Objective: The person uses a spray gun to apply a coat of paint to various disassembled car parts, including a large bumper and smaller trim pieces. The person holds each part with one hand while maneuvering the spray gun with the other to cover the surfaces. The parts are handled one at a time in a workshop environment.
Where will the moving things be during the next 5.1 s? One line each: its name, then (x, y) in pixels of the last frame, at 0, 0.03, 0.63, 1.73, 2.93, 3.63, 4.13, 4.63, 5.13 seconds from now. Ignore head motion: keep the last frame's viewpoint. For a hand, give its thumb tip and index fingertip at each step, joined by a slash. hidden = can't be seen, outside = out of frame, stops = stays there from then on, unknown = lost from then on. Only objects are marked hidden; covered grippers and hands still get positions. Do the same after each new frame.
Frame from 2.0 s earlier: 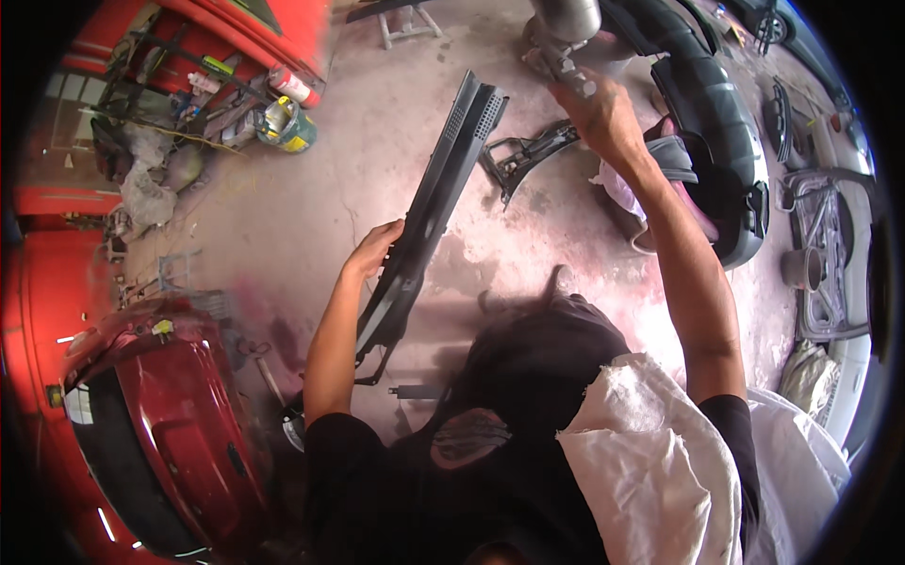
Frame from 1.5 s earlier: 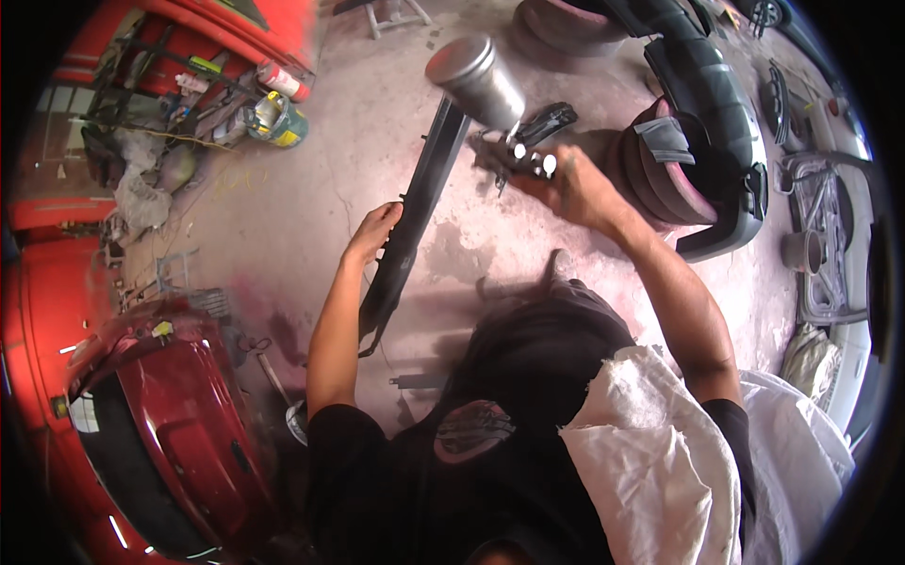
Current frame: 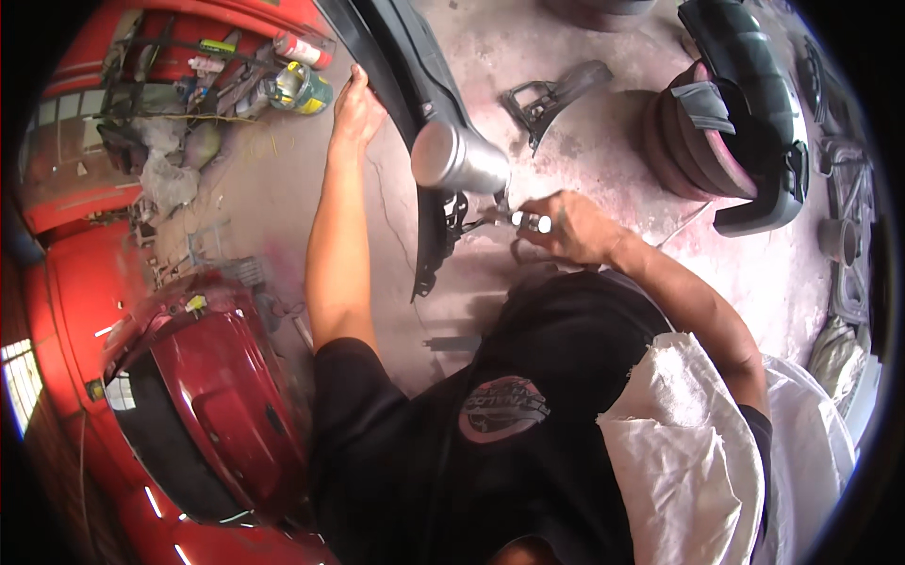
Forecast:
long black plastic cowl panel: (403, 78) (398, 77) (405, 87) (409, 99) (425, 140) (434, 154) (451, 143) (469, 69) (458, 42)
spray gun with silver cup: (484, 184) (483, 171) (490, 185) (488, 226) (570, 60) (528, 129) outside (516, 155) (527, 129)
left hand: (356, 65)/(382, 56) (353, 65)/(379, 55) (354, 59)/(379, 53) (361, 68)/(378, 67) (383, 114)/(404, 120) (399, 110)/(417, 116) (413, 118)/(429, 124) (413, 78)/(431, 84) (405, 61)/(426, 67)
right hand: (530, 232)/(526, 216) (532, 222)/(528, 205) (538, 234)/(534, 219) (556, 265)/(533, 251) (602, 136)/(596, 110) (574, 210)/(568, 189) (639, 19)/(651, 2) (567, 226)/(561, 205) (575, 203)/(573, 183)

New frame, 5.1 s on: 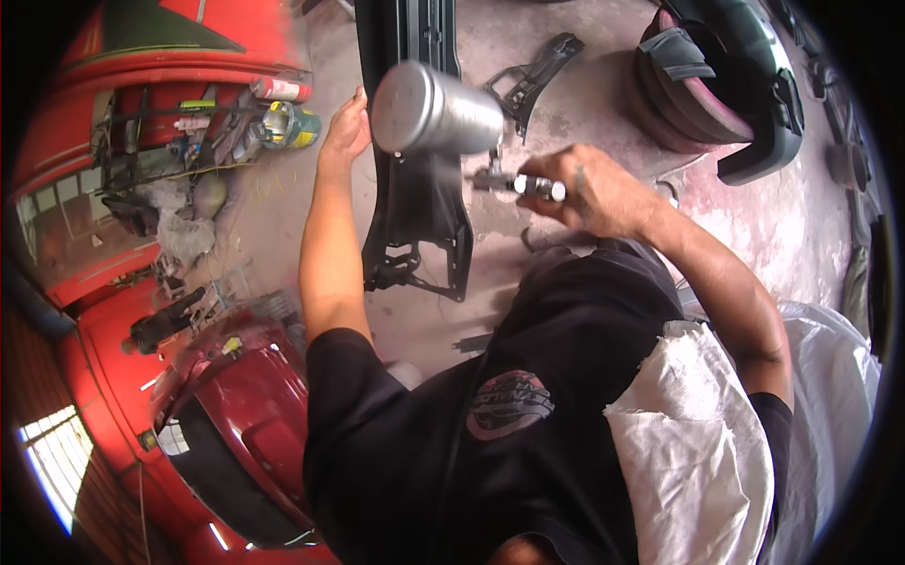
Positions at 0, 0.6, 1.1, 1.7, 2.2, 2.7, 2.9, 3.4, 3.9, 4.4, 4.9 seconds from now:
long black plastic cowl panel: (407, 56) (388, 48) (355, 74) (351, 84) (340, 78) (339, 88) (331, 91) (320, 99) (286, 101) (377, 137) (406, 173)
spray gun with silver cup: (470, 138) (468, 134) (473, 100) (467, 128) (464, 213) (477, 200) (483, 217) (488, 235) (478, 144) outside (505, 6)
left hand: (363, 89)/(384, 89) (345, 69)/(360, 66) (309, 67)/(321, 63) (289, 79)/(296, 70) (262, 85)/(280, 66) (249, 93)/(266, 73) (237, 107)/(254, 84) (220, 124)/(237, 99) (246, 131)/(257, 108) (336, 151)/(351, 139) (372, 182)/(385, 179)
right hand: (534, 202)/(530, 181) (534, 200)/(522, 176) (534, 171)/(527, 144) (526, 195)/(520, 174) (539, 249)/(519, 231) (549, 249)/(524, 235) (557, 260)/(532, 256) (555, 269)/(542, 258) (533, 206)/(524, 182) (520, 81)/(504, 51) (548, 87)/(553, 59)

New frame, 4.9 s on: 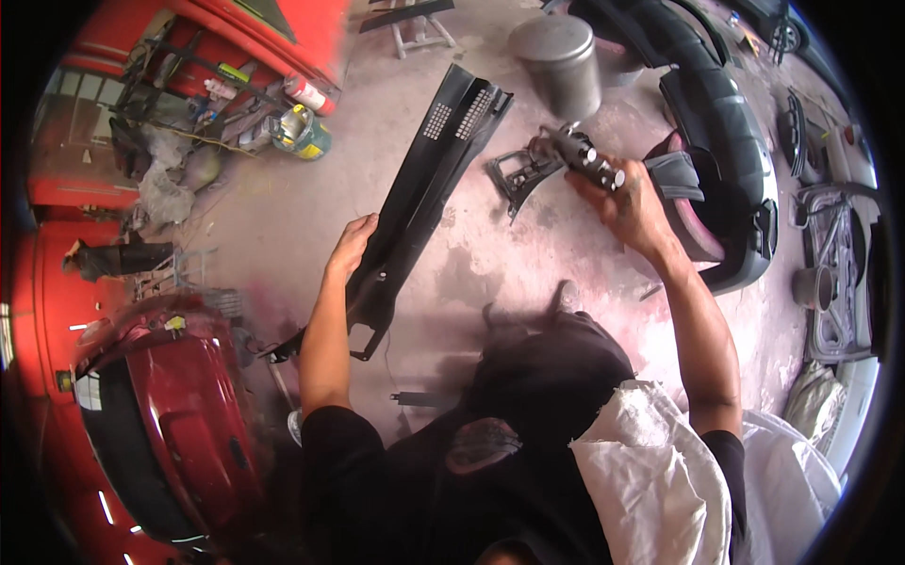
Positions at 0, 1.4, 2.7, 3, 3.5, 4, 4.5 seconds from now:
long black plastic cowl panel: (407, 219) (405, 230) (381, 168) (343, 156) (333, 146) (365, 97) (314, 104)
spray gun with silver cup: (566, 106) (523, 162) (496, 170) (475, 303) (561, 215) (572, 222) (558, 216)
left hand: (375, 217)/(386, 218) (369, 214)/(385, 218) (333, 145)/(348, 139) (294, 123)/(312, 118) (253, 119)/(273, 108) (301, 98)/(316, 82) (254, 123)/(265, 108)
right hand: (576, 183)/(584, 161) (549, 234)/(550, 215) (521, 238)/(519, 218) (541, 333)/(523, 320) (563, 274)/(564, 261) (572, 270)/(581, 273) (566, 273)/(576, 277)

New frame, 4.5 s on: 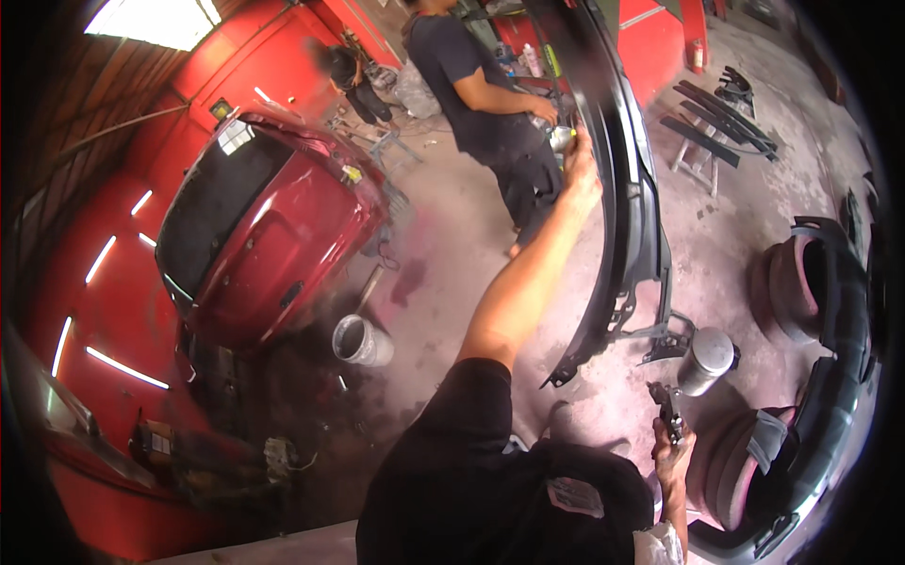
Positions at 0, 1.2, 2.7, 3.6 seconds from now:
long black plastic cowl panel: (622, 155) (560, 180) (578, 228) (518, 171)
spray gun with silver cup: (693, 381) (643, 280) (658, 306) (667, 294)
left hand: (578, 125)/(588, 122) (533, 165)/(547, 166) (556, 194)/(568, 192) (472, 161)/(486, 151)
right hand: (662, 422)/(663, 432) (631, 342)/(640, 332) (635, 371)/(629, 354) (641, 369)/(640, 351)

